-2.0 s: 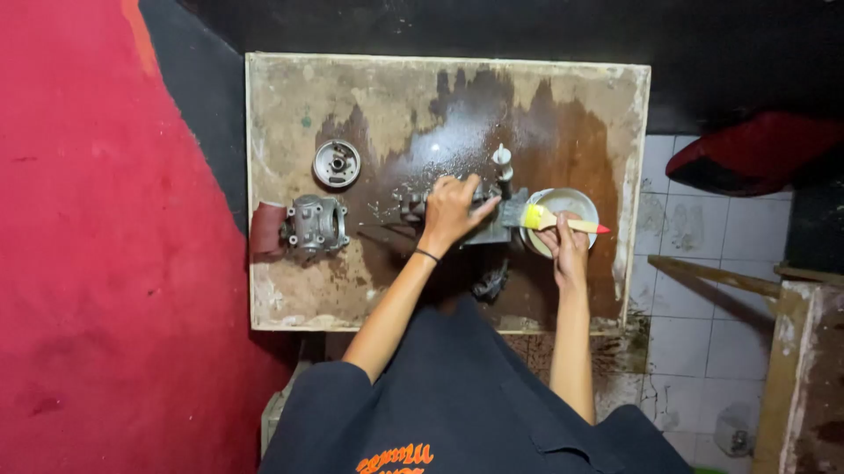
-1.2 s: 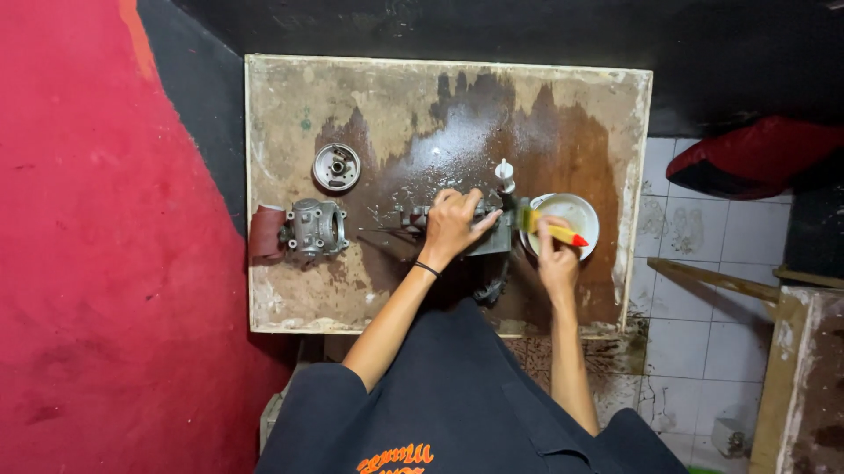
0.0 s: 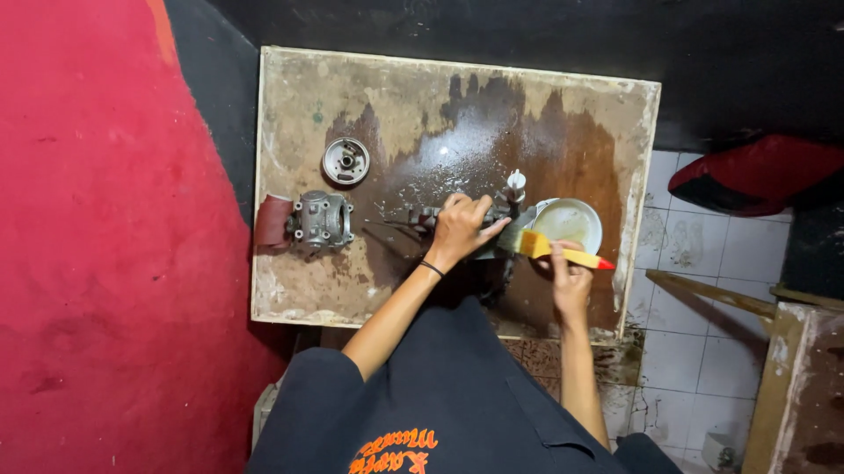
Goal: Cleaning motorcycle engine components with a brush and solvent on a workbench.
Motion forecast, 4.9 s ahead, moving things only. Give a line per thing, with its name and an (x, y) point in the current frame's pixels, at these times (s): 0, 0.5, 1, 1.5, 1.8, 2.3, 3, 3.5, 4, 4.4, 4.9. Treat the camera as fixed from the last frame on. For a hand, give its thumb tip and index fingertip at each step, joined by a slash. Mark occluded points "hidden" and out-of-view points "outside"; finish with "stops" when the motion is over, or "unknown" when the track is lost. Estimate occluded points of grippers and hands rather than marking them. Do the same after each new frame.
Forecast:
yellow paintbrush with red tip: (551, 249) (561, 244) (567, 241) (533, 266) (564, 235) (539, 258) (521, 258) (558, 245) (556, 229) (562, 241) (553, 222)
right hand: (553, 247)/(551, 243) (561, 242)/(559, 237) (575, 240)/(572, 236) (523, 262)/(525, 256) (570, 232)/(568, 227) (537, 255)/(536, 253) (515, 257)/(517, 248) (566, 243)/(563, 239) (557, 233)/(558, 228) (563, 239)/(563, 236) (571, 225)/(570, 218)

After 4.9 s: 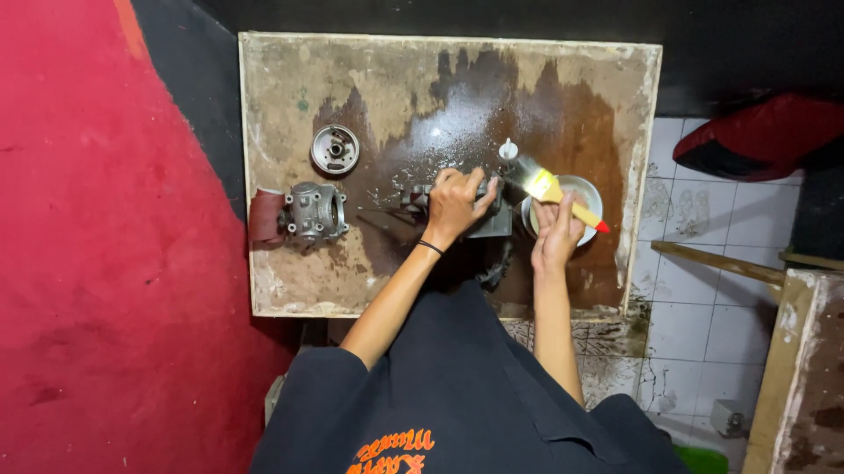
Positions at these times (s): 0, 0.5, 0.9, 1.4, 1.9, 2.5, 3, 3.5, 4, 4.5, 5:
yellow paintbrush with red tip: (554, 194) (554, 191) (567, 209) (561, 190) (560, 213) (541, 234) (555, 223) (508, 233) (569, 224) (609, 224) (570, 216)
grey metal engine crankcase: (479, 205) (479, 204) (479, 205) (478, 205) (479, 205) (479, 205) (475, 195) (474, 192) (485, 200) (487, 192) (460, 193)
left hand: (494, 180)/(478, 185) (496, 179)/(479, 186) (496, 179)/(479, 185) (497, 181)/(481, 186) (497, 180)/(481, 184) (494, 173)/(479, 180) (488, 159)/(476, 156) (489, 159)/(477, 158) (498, 166)/(490, 171) (447, 136)/(446, 147) (400, 150)/(405, 165)
right hand: (572, 195)/(572, 188) (562, 193)/(562, 185) (570, 207)/(571, 203) (581, 196)/(577, 190) (561, 213)/(561, 209) (537, 235)/(535, 217) (560, 220)/(556, 216) (499, 230)/(498, 223) (578, 222)/(577, 220) (622, 225)/(618, 219) (583, 212)/(579, 209)

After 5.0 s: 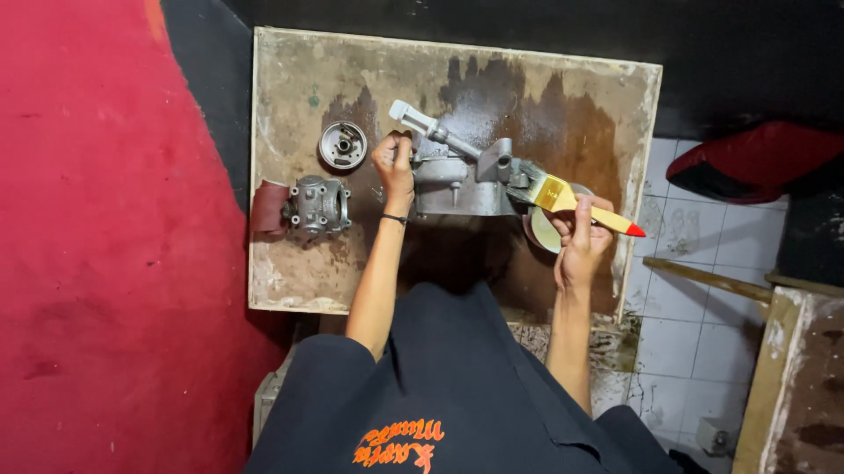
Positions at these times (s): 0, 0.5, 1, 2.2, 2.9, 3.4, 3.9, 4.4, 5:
yellow paintbrush with red tip: (575, 203) (574, 195) (528, 158) (541, 182) (520, 154) (485, 186) (551, 167) (549, 179) (479, 229)
grey metal engine crankcase: (464, 180) (467, 170) (458, 188) (467, 177) (467, 170) (468, 151) (476, 164) (480, 164) (478, 185)
left hand: (407, 134)/(410, 149) (428, 133)/(415, 158) (427, 138)/(415, 149) (465, 157)/(431, 154) (470, 145)/(435, 149) (452, 147)/(432, 143) (461, 169)/(433, 171) (434, 202)/(421, 201) (427, 224)/(419, 213)
right hand: (588, 198)/(584, 196) (584, 198)/(581, 197) (528, 159)/(529, 149) (551, 186)/(549, 179) (509, 162)/(511, 153) (490, 198)/(486, 190) (549, 166)/(549, 160) (556, 187)/(555, 182) (487, 227)/(482, 219)

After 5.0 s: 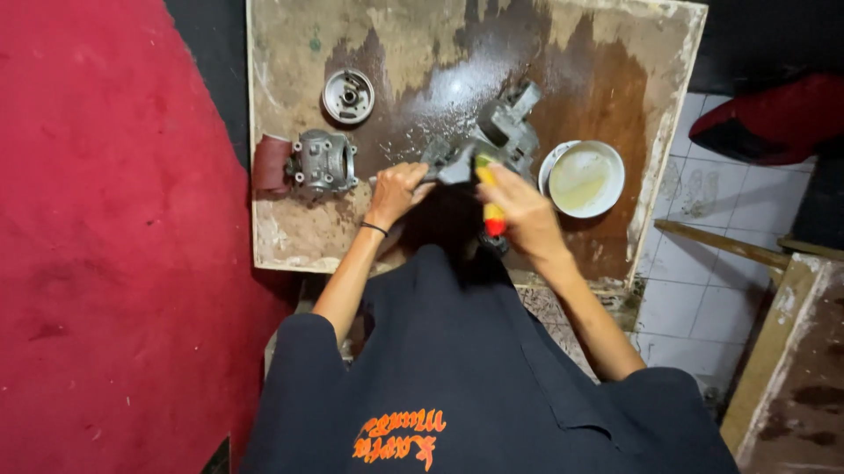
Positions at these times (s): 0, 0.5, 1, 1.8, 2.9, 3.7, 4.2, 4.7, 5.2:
yellow paintbrush with red tip: (489, 191) (490, 162) (462, 192) (584, 186) (585, 196) (494, 138) (517, 132) (506, 122) (470, 103)
grey metal engine crankcase: (488, 142) (473, 143) (475, 133) (477, 112) (467, 103) (459, 98) (459, 97) (459, 101) (455, 94)
left hand: (432, 184)/(424, 173) (423, 191)/(420, 172) (432, 180)/(425, 168) (432, 167)/(425, 162) (432, 161)/(423, 163) (436, 160)/(427, 167) (435, 162)/(428, 166) (432, 170)/(428, 169) (433, 163)/(427, 167)
right hand: (498, 189)/(493, 180) (489, 165)/(488, 164) (464, 201)/(461, 184) (586, 178)/(586, 177) (594, 188)/(587, 188) (493, 149)/(496, 129) (516, 142)/(517, 122) (503, 122)/(500, 104) (472, 91)/(472, 98)

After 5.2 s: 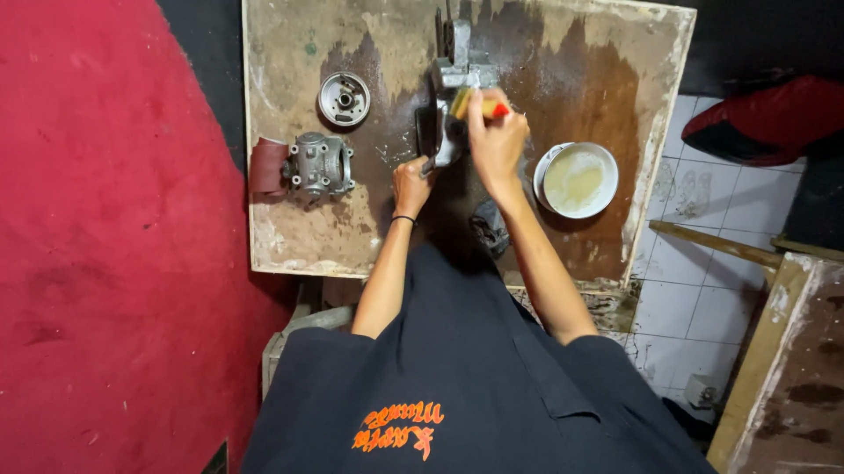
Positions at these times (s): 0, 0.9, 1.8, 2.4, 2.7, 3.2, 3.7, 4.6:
yellow paintbrush with red tip: (475, 105) (465, 90) (470, 110) (455, 173) (502, 115) (497, 98) (455, 97) (493, 40)
right hand: (477, 94)/(477, 100) (463, 86)/(470, 86) (465, 105)/(471, 93) (449, 184)/(449, 166) (489, 122)/(488, 115) (495, 96)/(489, 98) (479, 96)/(455, 73) (492, 44)/(487, 41)

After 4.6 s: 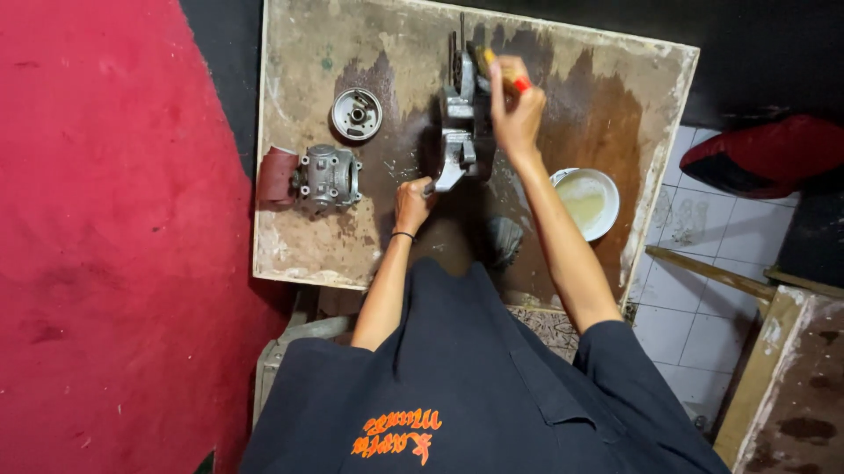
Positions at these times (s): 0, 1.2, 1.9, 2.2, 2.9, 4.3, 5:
yellow paintbrush with red tip: (497, 67) (458, 130) (488, 82) (459, 146) (465, 125) (536, 70) (506, 86)
left hand: (436, 190)/(433, 187) (428, 190)/(426, 185) (426, 192)/(423, 193) stops
right hand: (496, 70)/(491, 68) (475, 141)/(454, 119) (481, 102)/(470, 81) (463, 154)/(457, 139) (460, 130)/(460, 123) (546, 46)/(543, 55) (503, 86)/(504, 82)

